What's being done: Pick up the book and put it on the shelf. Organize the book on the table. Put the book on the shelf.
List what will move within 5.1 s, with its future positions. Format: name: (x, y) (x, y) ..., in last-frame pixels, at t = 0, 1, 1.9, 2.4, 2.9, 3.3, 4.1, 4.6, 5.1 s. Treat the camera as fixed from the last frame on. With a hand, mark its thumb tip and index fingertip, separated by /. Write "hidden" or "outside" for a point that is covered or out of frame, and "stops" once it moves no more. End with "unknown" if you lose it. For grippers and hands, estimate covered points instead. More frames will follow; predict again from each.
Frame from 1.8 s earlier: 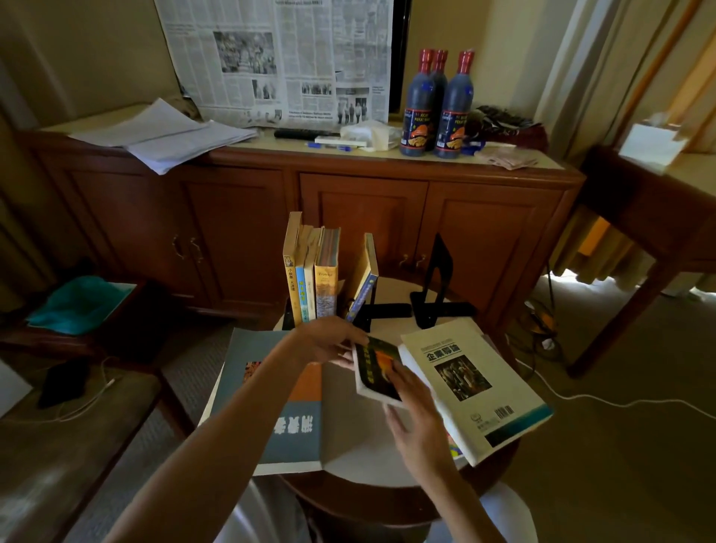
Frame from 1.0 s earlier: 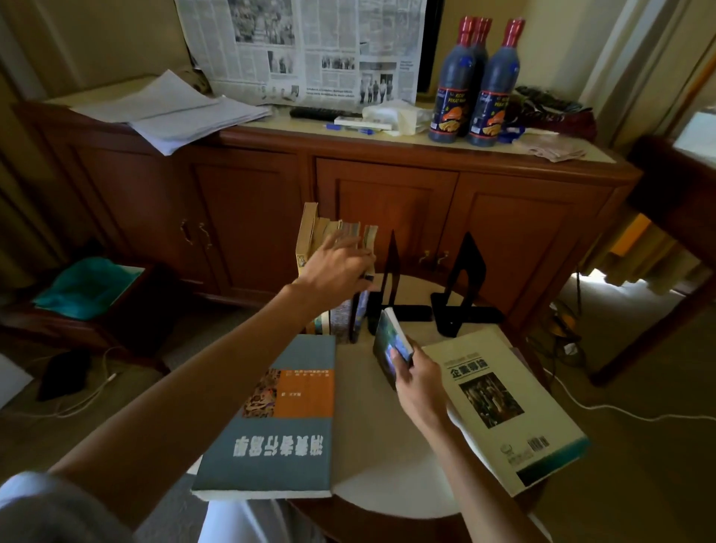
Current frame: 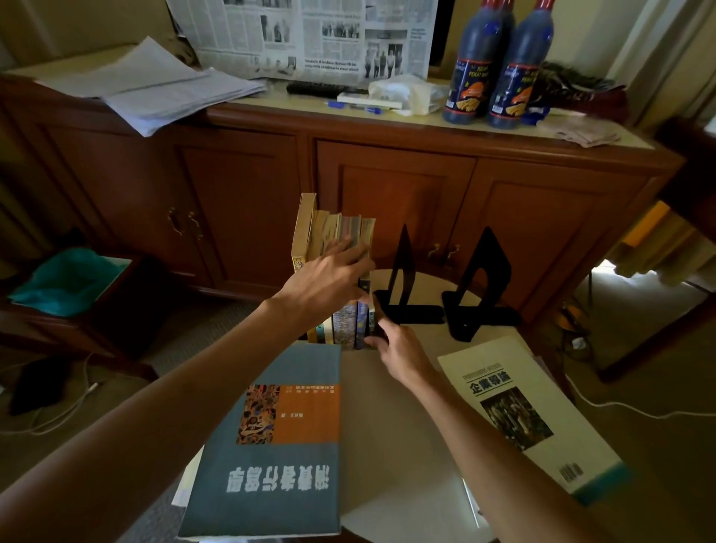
small dark paperback: (377, 318) hidden (404, 337) stops
thin book with dark blue spine: (364, 280) (392, 284) stops
thick lavender book with light blue spine: hidden hidden (550, 429) (533, 428) (543, 442) (569, 433) (413, 443) (478, 439) (474, 423)
white book with teal stripe and cover photo: (526, 419) (535, 422) (419, 434) (406, 438) stops
small sky-blue book with colorful illustration: (482, 480) (482, 480) (438, 506) (439, 528) stops
left hand: (364, 301)/(368, 266) (398, 354)/(393, 331) (411, 448)/(371, 394) (527, 475)/(508, 435) (495, 464)/(490, 434) (512, 444)/(503, 427) (414, 427)/(397, 400) (427, 418)/(454, 393) (423, 370)/(432, 377)
right hand: (366, 337)/(368, 320) (441, 366)/(444, 344) (521, 442)/(540, 419) (521, 443)/(552, 447) (556, 436)/(578, 439) (593, 405)/(621, 412) (468, 451)/(490, 403) (465, 449)/(499, 426) (493, 434)/(502, 393)

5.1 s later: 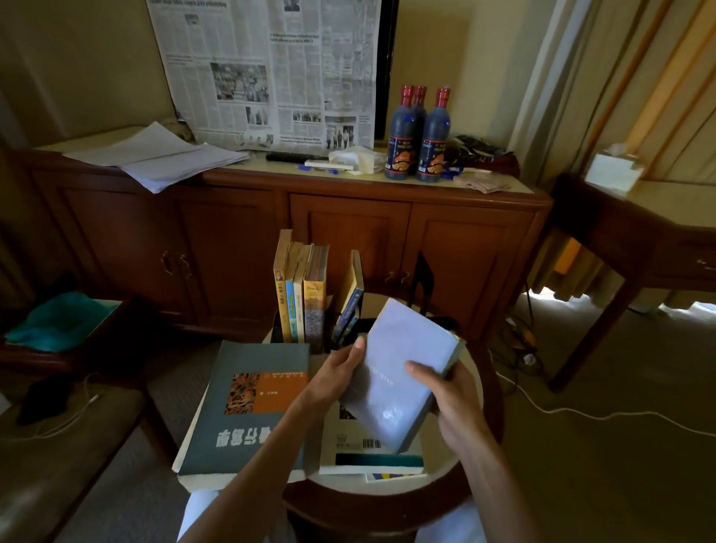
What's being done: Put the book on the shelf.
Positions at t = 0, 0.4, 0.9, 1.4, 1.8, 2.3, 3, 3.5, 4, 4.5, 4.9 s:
small dark paperback: (349, 324) (350, 323) (350, 322) (352, 316) (349, 320) (333, 328) (327, 332) (326, 329) (333, 316) stops
thin book with dark blue spine: (350, 293) (355, 282) (352, 279) (333, 274) (333, 273) (332, 275) (325, 278) (323, 274) (327, 299) stops
thick lavender book with light blue spine: (401, 373) (401, 347) (397, 357) (398, 355) (399, 355) (395, 352) (354, 307) (349, 302) stops
left hand: (364, 339)/(375, 351) (361, 301)/(361, 304) (361, 298)/(367, 279) (340, 316)/(350, 290) (347, 330)/(350, 303) (322, 323)/(333, 301) (319, 320)/(330, 303) (319, 314)/(331, 302) (360, 251)/(348, 254) (354, 257)/(340, 262) (350, 256)/(344, 256)
right hand: (406, 368)/(418, 350) (396, 359)/(414, 342) (390, 375)/(407, 359) (391, 374)/(406, 359) (391, 376)/(406, 363) (388, 375)/(409, 385) (339, 327)/(346, 331) (330, 324)/(347, 313) (329, 338)/(347, 319) (340, 343)/(344, 313) (336, 337)/(343, 311)

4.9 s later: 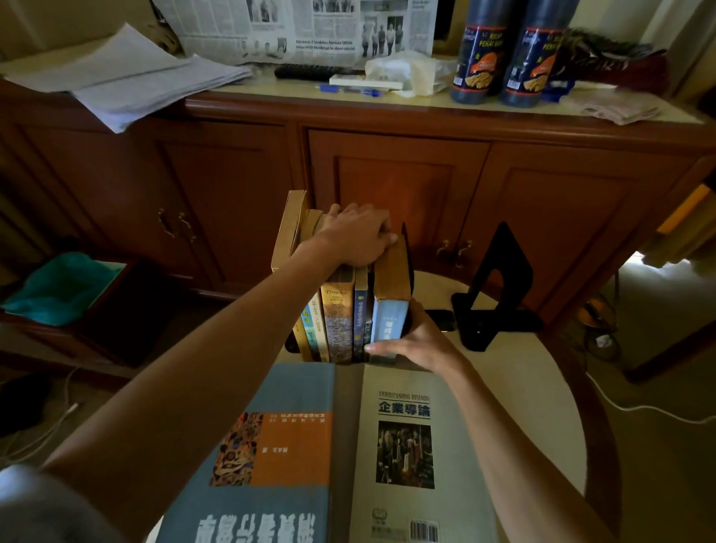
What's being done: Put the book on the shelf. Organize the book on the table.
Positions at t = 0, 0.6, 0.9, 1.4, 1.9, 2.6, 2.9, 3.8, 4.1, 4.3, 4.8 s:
large gray-blue book with orange band: (260, 461) (260, 461) (260, 461) (267, 453) (319, 457) (413, 448) stops
cream book with man's portrait: outside outside outside outside outside (223, 510) (226, 534) (567, 463) (557, 452) (567, 448) (567, 448)
orange book with black spine: hidden hidden hidden hidden outside outside outside (254, 477) (241, 495) (207, 530) outside
left hand: (396, 234)/(387, 232) (393, 224)/(386, 224) (330, 304)/(332, 285) (254, 458)/(193, 422) (275, 445)/(245, 414) (225, 447)/(184, 446) (218, 446)/(204, 436) (257, 467)/(194, 448) (229, 453)/(194, 477) (191, 439)/(167, 467) (310, 456)/(300, 467)
right hand: (373, 352)/(384, 310) (366, 362)/(382, 310) (415, 416)/(460, 366) (423, 468)/(442, 439) (347, 529)/(365, 509) (470, 516)/(498, 482) outside/(485, 501) (610, 480)/(603, 463) (583, 474)/(606, 460) (546, 467)/(572, 424) outside/(389, 522)

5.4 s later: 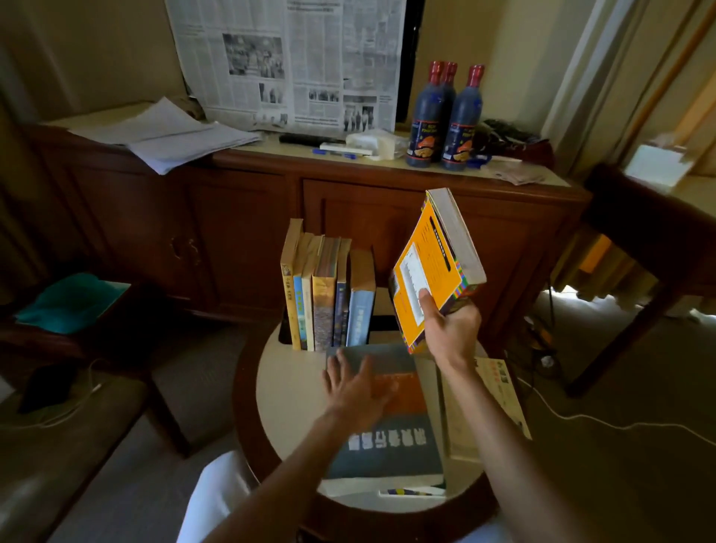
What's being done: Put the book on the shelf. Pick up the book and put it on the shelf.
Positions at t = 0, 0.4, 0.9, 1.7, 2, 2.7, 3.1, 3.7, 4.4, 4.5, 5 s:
large gray-blue book with orange band: (380, 416) (380, 416) (380, 416) (376, 412) (371, 409) (435, 339) (433, 285) (399, 281) stops
orange book with black spine: (434, 269) (390, 274) (380, 273) stops
left hand: (394, 385)/(369, 355) (399, 386)/(373, 350) (396, 393)/(373, 363) (360, 399)/(347, 402) (365, 386)/(340, 367) (373, 335)/(381, 356) (387, 396)/(372, 361) (383, 395)/(371, 361) (378, 398)/(355, 352) (370, 403)/(348, 360) (367, 363)/(361, 361)
right hand: (424, 291)/(428, 295) (378, 284)/(381, 296) (372, 313)/(377, 292) (394, 401)/(396, 370) (404, 425)/(421, 379) (432, 395)/(451, 374) (422, 305)/(429, 300) (382, 323)/(392, 313) (383, 334)/(391, 316) (396, 359)/(413, 333) (419, 429)/(407, 387)

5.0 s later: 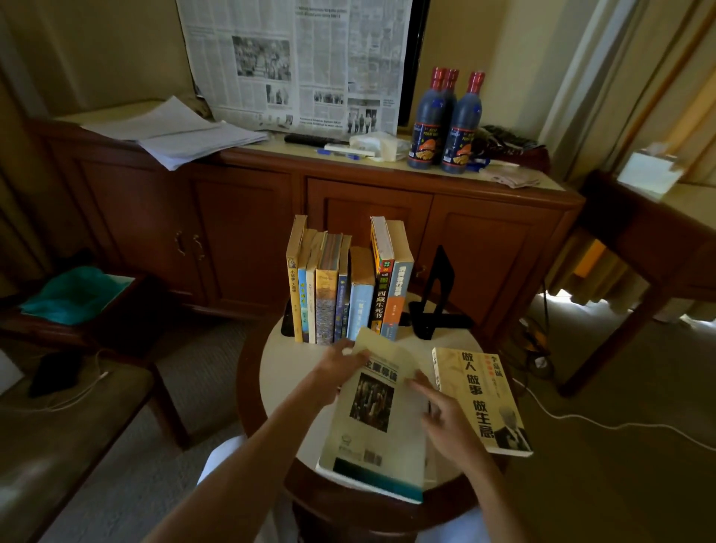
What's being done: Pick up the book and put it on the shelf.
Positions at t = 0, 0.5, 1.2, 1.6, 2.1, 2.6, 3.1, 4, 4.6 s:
white book with teal stripe and cover photo: (378, 414) (406, 398) (453, 319) (432, 290) (416, 288) (412, 280) stops
small sky-blue book with colorful illustration: (400, 460) (400, 460) (400, 460) (400, 460) (400, 460) (400, 460) (400, 460) (370, 430) (418, 393)
left hand: (368, 353)/(362, 351) (389, 331)/(380, 331) (354, 374)/(341, 358) (348, 376)/(335, 345) (348, 372)/(336, 344) (347, 372)/(338, 343) (347, 374)/(333, 346) (360, 408)/(364, 370) (385, 361)/(385, 360)
right hand: (416, 416)/(405, 376) (424, 430)/(447, 379) (445, 350)/(461, 347) (421, 307)/(431, 314) (398, 323)/(401, 312) (390, 320)/(403, 312) (390, 382)/(408, 349) (388, 449)/(376, 400) (413, 400)/(420, 367)

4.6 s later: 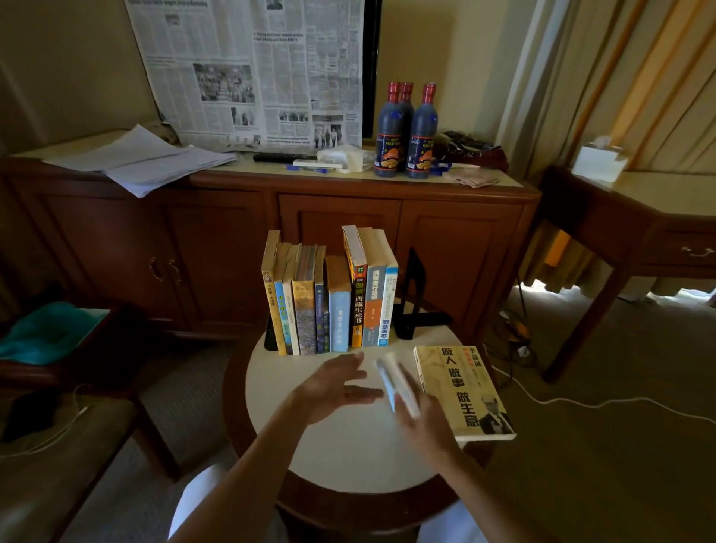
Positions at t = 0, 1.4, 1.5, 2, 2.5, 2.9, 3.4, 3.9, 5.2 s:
small sky-blue book with colorful illustration: (397, 387) (394, 306) (394, 305) (404, 304) stops
cream book with man's portrait: (463, 391) (463, 391) (463, 391) (456, 396) (452, 396) (443, 400) (409, 422) (409, 384) (438, 333)
left hand: (366, 362)/(367, 362) (341, 384)/(326, 360) (340, 385)/(325, 362) (341, 397)/(326, 370) (348, 416)/(342, 395) (385, 390)/(377, 378) (367, 395)/(356, 384) (414, 340)/(402, 321) (393, 327)/(403, 303)
right hand: (396, 397)/(401, 365) (384, 334)/(389, 328) (385, 336)/(389, 328) (413, 394)/(431, 359) (412, 411)/(430, 366) (421, 402)/(449, 376) (390, 433)/(403, 389) (387, 411)/(405, 375) (435, 357)/(443, 348)

